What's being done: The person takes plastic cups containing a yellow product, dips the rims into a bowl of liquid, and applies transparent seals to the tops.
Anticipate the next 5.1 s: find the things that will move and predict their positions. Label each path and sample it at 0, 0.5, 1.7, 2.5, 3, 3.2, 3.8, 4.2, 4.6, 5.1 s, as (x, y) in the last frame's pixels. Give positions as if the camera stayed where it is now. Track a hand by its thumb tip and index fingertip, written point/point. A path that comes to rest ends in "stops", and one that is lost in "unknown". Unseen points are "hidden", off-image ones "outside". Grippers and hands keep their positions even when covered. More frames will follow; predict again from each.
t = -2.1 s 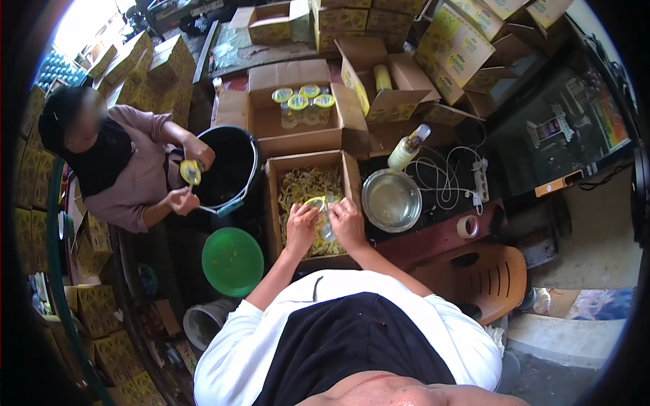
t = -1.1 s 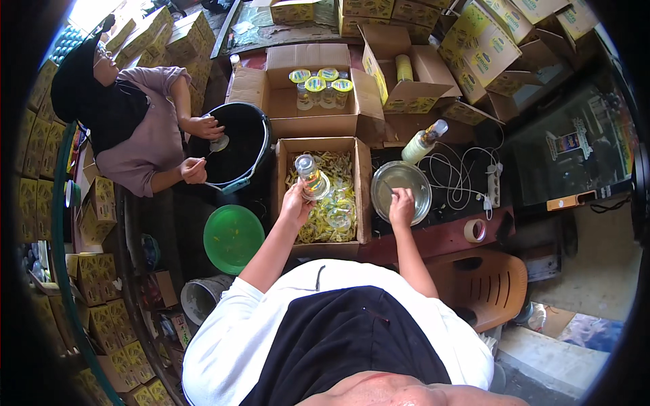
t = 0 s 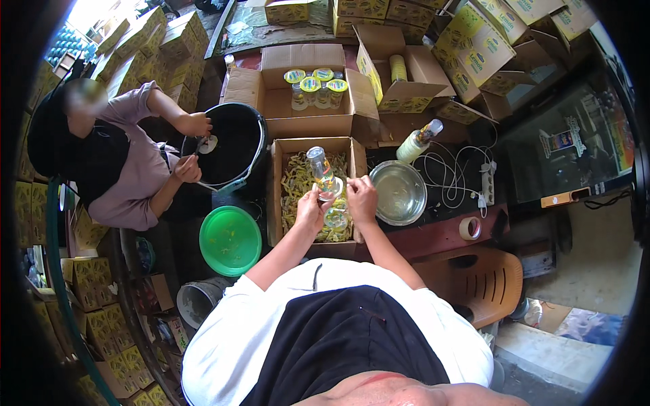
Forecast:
clear plastic cup with printed label: (322, 172) (321, 174) (310, 178) (325, 192) (332, 199) (331, 201) (336, 206) (333, 201) stops
small knife: (343, 178) (345, 182) (336, 194) (344, 189) (351, 184) (348, 192) (346, 184) (344, 187) stops
left hand: (313, 184)/(321, 191) (313, 187)/(323, 186) (306, 178)/(314, 179) (327, 187)/(330, 187) (322, 187)/(322, 187) (325, 193)/(324, 189) (333, 203)/(337, 200) (328, 197)/(329, 192) (325, 196)/(328, 193) (329, 200)/(332, 196)
right hand: (348, 186)/(349, 183) (348, 191)/(349, 187) (341, 204)/(340, 198) (348, 198)/(348, 193) (360, 196)/(361, 192) (355, 201)/(354, 196) (350, 189)/(350, 187) (348, 194)/(348, 191) (347, 191)/(348, 188) (348, 197)/(349, 193)

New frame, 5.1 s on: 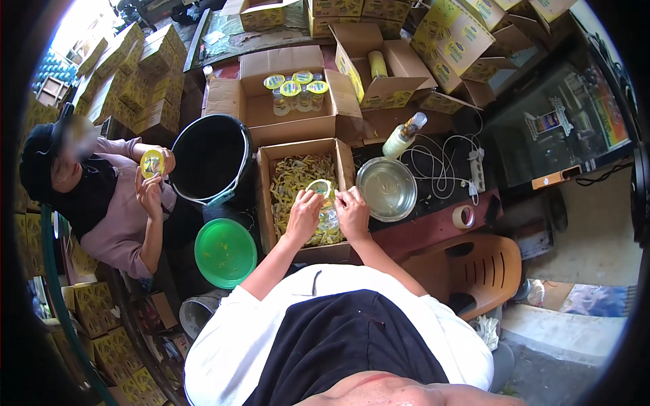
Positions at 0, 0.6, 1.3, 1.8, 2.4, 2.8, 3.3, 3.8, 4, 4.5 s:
clear plastic cup with printed label: (324, 203) (322, 203) (293, 184) (295, 186) (305, 194) (318, 202) (322, 202) (309, 190) (319, 195) (322, 221)
small knife: (335, 194) (370, 181) (337, 182) (326, 193) (332, 185) (330, 188) (357, 176) (366, 185) (340, 182) (325, 191)
left hand: (319, 205)/(322, 200) (309, 194)/(307, 194) (289, 182)/(297, 183) (295, 188)/(302, 190) (296, 188)/(303, 189) (305, 191)/(312, 193) (304, 198)/(306, 199) (301, 197)/(306, 192) (306, 194)/(310, 187) (315, 202)/(325, 200)
right hand: (337, 199)/(338, 195) (373, 189)/(375, 183) (343, 189)/(341, 184) (333, 197)/(332, 195) (335, 195)/(337, 193) (333, 199)/(332, 193) (357, 186)/(358, 181) (366, 194)/(369, 191) (343, 196)/(344, 188) (334, 200)/(333, 197)

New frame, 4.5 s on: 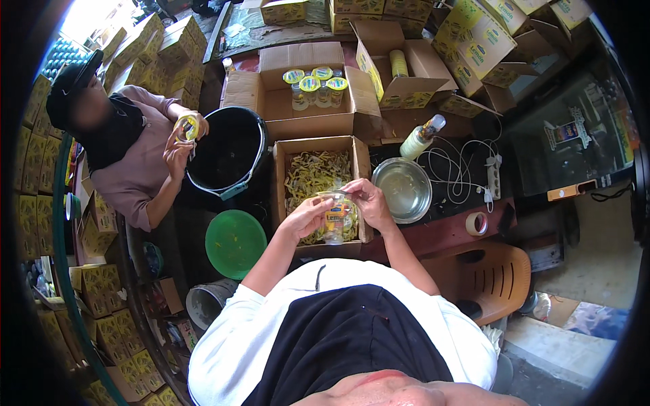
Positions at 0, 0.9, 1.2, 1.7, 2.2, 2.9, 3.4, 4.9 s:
clear plastic cup with printed label: (334, 216) (323, 188) (326, 189) (325, 186) (327, 190) (329, 191) (326, 190) (338, 201)
small knife: (339, 186) (350, 202) (349, 196) (354, 196) (349, 194) (375, 181) (389, 194) (357, 187)
left hand: (328, 196)/(339, 195) (334, 196)/(319, 178) (337, 197)/(322, 183) (336, 194)/(323, 177) (336, 195)/(327, 184) (333, 205)/(329, 185) (327, 201)/(326, 195) (339, 205)/(344, 198)
right hand: (348, 196)/(348, 192) (351, 206)/(354, 204) (349, 200)/(351, 198) (354, 204)/(357, 202) (349, 198)/(352, 195) (377, 189)/(380, 185) (392, 199)/(393, 189) (360, 192)/(360, 189)

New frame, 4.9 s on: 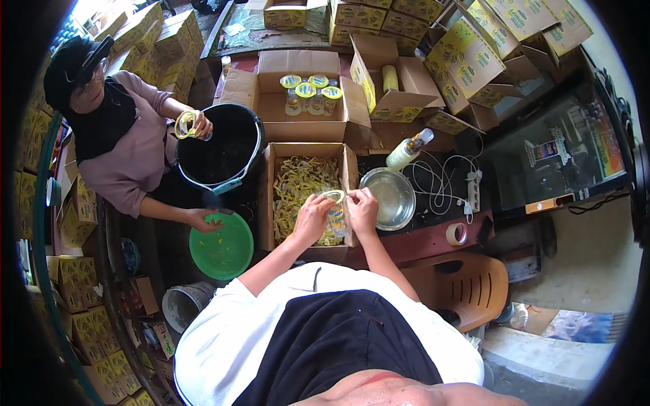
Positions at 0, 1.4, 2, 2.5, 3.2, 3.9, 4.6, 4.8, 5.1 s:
clear plastic cup with printed label: (328, 205) (315, 187) (325, 185) (316, 205) (303, 206) (300, 187) (313, 185) (316, 187) (319, 188)
small knife: (346, 193) (348, 200) (354, 205) (345, 219) (335, 214) (350, 207) (353, 200) stops
left hand: (328, 209)/(334, 203) (302, 196)/(306, 196) (319, 196)/(325, 201) (310, 215)/(316, 216) (301, 212)/(307, 210) (295, 199)/(305, 200) (312, 203)/(323, 202) (315, 206)/(327, 204) (320, 208)/(330, 205)
right hand: (348, 197)/(349, 195) (355, 211)/(355, 207) (363, 216)/(361, 212) (350, 230)/(351, 226) (340, 219)/(340, 216) (356, 210)/(355, 205) (357, 206)/(357, 202) stops

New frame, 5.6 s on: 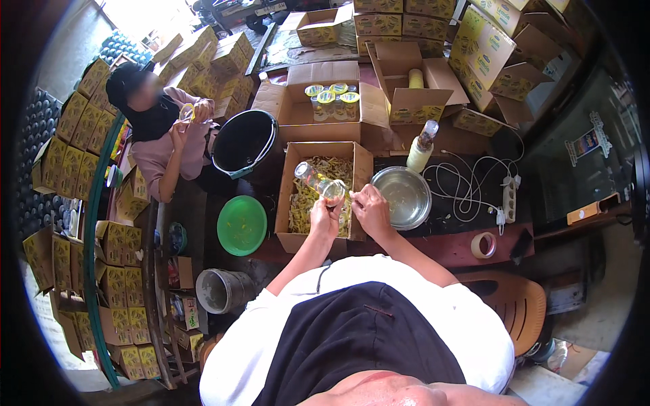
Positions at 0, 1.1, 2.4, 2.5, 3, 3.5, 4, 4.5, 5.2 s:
clear plastic cup with printed label: (319, 182) (327, 191) (316, 184) (315, 188) (343, 198) (339, 195) (347, 203) (352, 208) (349, 212)
small knife: (349, 193) (353, 193) (350, 192) (350, 194) (358, 190) (388, 199) (415, 207) hidden hidden
left hand: (320, 197)/(330, 194) (330, 193)/(337, 192) (326, 189)/(333, 190) (330, 192)/(334, 195) (346, 195)/(353, 196) (342, 190)/(344, 188) (347, 201)/(351, 198) (351, 203)/(357, 200) (352, 208)/(357, 209)
right hand: (354, 203)/(353, 197) (357, 200)/(357, 196) (357, 204)/(356, 199) (357, 204)/(355, 200) (360, 196)/(361, 192) (391, 204)/(393, 199) (403, 219)/(405, 211) (367, 204)/(362, 200) (373, 209)/(372, 210)

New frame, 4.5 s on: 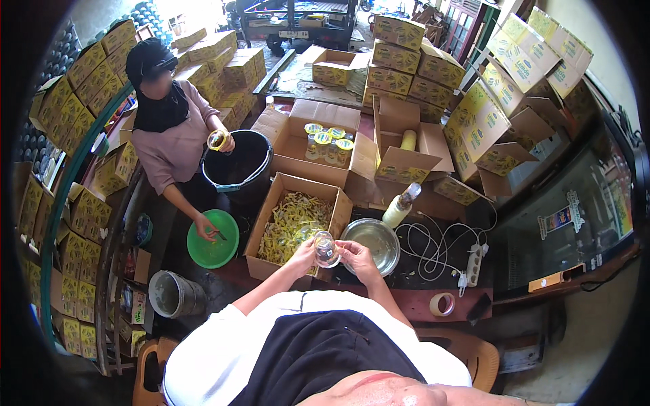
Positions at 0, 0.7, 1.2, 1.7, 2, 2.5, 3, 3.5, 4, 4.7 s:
clear plastic cup with printed label: (325, 249) (320, 250) (321, 241) (341, 237) (366, 228) (425, 177) (410, 189) (407, 192) (411, 199) (388, 166)
left hand: (324, 244)/(331, 243) (325, 248)/(329, 250) (316, 233)/(320, 236) (319, 238)/(319, 242) (333, 252)/(329, 245) (322, 283)/(324, 252) (320, 286)/(324, 255) (320, 284)/(323, 256) (323, 281)/(326, 250) (321, 281)/(325, 250)
right hand: (340, 248)/(336, 243) (345, 254)/(343, 254) (371, 256)/(375, 252) (341, 256)/(350, 229) (362, 234)/(376, 219) (419, 183)/(438, 172) (393, 206)/(410, 197) (389, 206)/(407, 201) (389, 214)/(414, 203) (369, 261)/(366, 253)

